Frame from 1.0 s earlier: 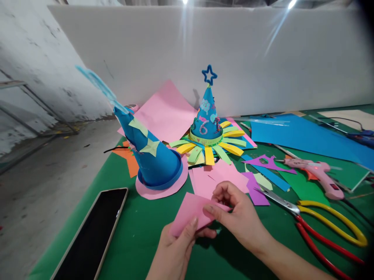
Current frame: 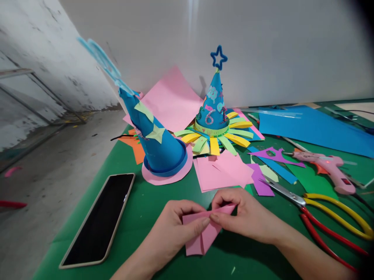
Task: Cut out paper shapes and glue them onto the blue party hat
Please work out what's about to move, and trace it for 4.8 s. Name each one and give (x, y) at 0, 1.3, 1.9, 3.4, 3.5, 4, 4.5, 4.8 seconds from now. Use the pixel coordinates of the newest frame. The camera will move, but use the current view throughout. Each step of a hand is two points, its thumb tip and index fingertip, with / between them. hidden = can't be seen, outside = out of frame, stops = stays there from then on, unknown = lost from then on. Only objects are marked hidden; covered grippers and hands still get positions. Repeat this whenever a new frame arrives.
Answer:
small folded pink paper: (203, 230) (205, 215) (203, 215) (208, 239) (208, 238) (209, 237) (212, 233) (215, 232)
left hand: (213, 219)/(213, 221) (203, 213)/(208, 213) (203, 212)/(205, 216) (224, 203)/(222, 219) (223, 202)/(221, 221) (220, 202)/(213, 221) (218, 198)/(215, 217) (218, 201)/(212, 220)
right hand: (214, 217)/(218, 221) (218, 200)/(218, 206) (222, 189)/(213, 197) (218, 197)/(220, 207) (218, 197)/(221, 207) (216, 197)/(218, 206) (213, 195)/(214, 203) (217, 190)/(222, 203)

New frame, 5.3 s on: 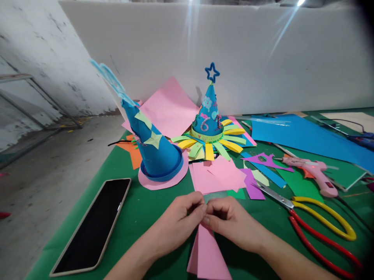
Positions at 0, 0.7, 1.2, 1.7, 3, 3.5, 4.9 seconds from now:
small folded pink paper: (207, 254) (210, 259) (206, 247) (204, 232) (185, 224) (209, 211) (209, 212)
left hand: (207, 206)/(201, 219) (207, 201)/(199, 213) (199, 194)/(191, 206) (207, 198)/(202, 211) (190, 184)/(182, 196) (205, 206)/(198, 213) (204, 200)/(197, 213)
right hand: (200, 220)/(207, 229) (201, 216)/(213, 230) (202, 219)/(213, 234) (204, 205)/(215, 219) (204, 209)/(207, 222) (209, 195)/(222, 208) (203, 203)/(205, 211)

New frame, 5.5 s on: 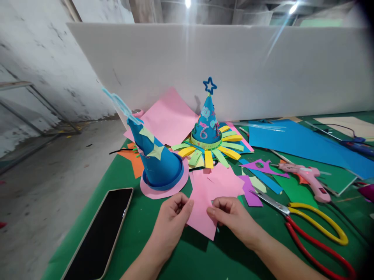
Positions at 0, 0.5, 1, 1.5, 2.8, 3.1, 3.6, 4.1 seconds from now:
small folded pink paper: (202, 210) (203, 211) (203, 209) (188, 195) (222, 237) (223, 241) (224, 261) (224, 259)
left hand: (195, 201)/(188, 213) (198, 202)/(189, 214) (196, 200)/(189, 212) (184, 192)/(178, 202) (217, 231)/(207, 250) (215, 237)/(207, 257) (221, 214)/(211, 227) (215, 206)/(206, 216)
right hand: (207, 209)/(218, 221) (210, 210)/(219, 222) (210, 209)/(222, 221) (217, 210)/(226, 222) (219, 203)/(220, 217) (218, 209)/(218, 223) (211, 226)/(220, 243) (210, 219)/(224, 238)

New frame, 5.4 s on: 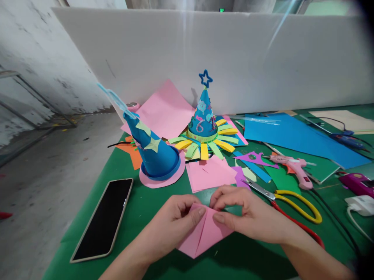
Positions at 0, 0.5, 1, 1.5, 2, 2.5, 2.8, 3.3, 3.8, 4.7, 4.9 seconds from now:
small folded pink paper: (203, 231) (203, 228) (208, 219) (207, 209) (201, 182) (202, 187) (207, 188) (210, 187) (211, 186) (209, 185) (202, 185)
left hand: (207, 206)/(203, 225) (207, 206)/(204, 223) (215, 209)/(209, 214) (208, 195)/(206, 201) (209, 182)/(206, 172) (210, 186)/(206, 173) (205, 186)/(206, 188) (202, 188)/(204, 205) (210, 191)/(209, 195) (210, 192)/(209, 201) (204, 192)/(203, 203)
right hand: (216, 217)/(217, 226) (215, 213)/(219, 225) (215, 193)/(213, 207) (212, 197)/(220, 206) (211, 182)/(213, 194) (213, 185)/(216, 196) (216, 185)/(222, 198) (218, 183)/(222, 195) (222, 180)/(227, 192) (216, 181)/(223, 192) (210, 185)/(214, 192)

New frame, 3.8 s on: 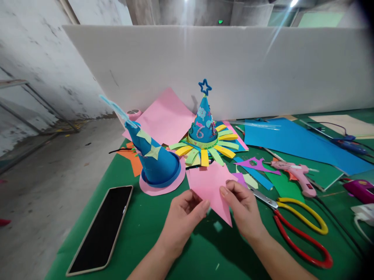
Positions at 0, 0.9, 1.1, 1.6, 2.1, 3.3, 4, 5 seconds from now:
small folded pink paper: (212, 194) (210, 193) (203, 193) (199, 193) (192, 188) (205, 187) (205, 202) (209, 216)
left hand: (210, 200)/(210, 204) (211, 201)/(210, 211) (205, 200)/(204, 213) (201, 203)/(202, 211) (194, 197)/(193, 210) (193, 196)/(195, 197) (204, 206)/(205, 213) (203, 206)/(207, 208)
right hand: (222, 188)/(228, 201) (217, 189)/(224, 200) (211, 194)/(215, 200) (200, 208)/(197, 209) (203, 206)/(214, 212) (208, 201)/(212, 211) (216, 203)/(214, 204) (215, 206)/(216, 212)

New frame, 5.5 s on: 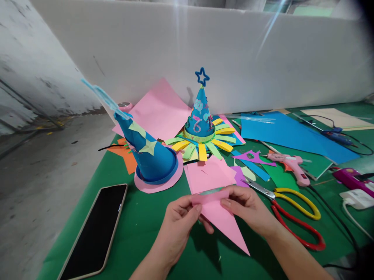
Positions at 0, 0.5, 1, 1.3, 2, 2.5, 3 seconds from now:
small folded pink paper: (217, 214) (222, 219) (224, 218) (222, 222) (216, 215) (216, 224) (214, 217)
left hand: (205, 205)/(209, 201) (204, 210)/(208, 208) (208, 211)/(213, 214) (211, 215)/(212, 191) (197, 201)/(198, 212) (206, 207)/(203, 220) (198, 201)/(195, 214)
right hand: (222, 200)/(217, 202) (229, 202)/(221, 205) (229, 200)/(219, 200) (218, 209)/(214, 214) (218, 204)/(218, 213) (212, 213)/(214, 221) (224, 205)/(224, 213)

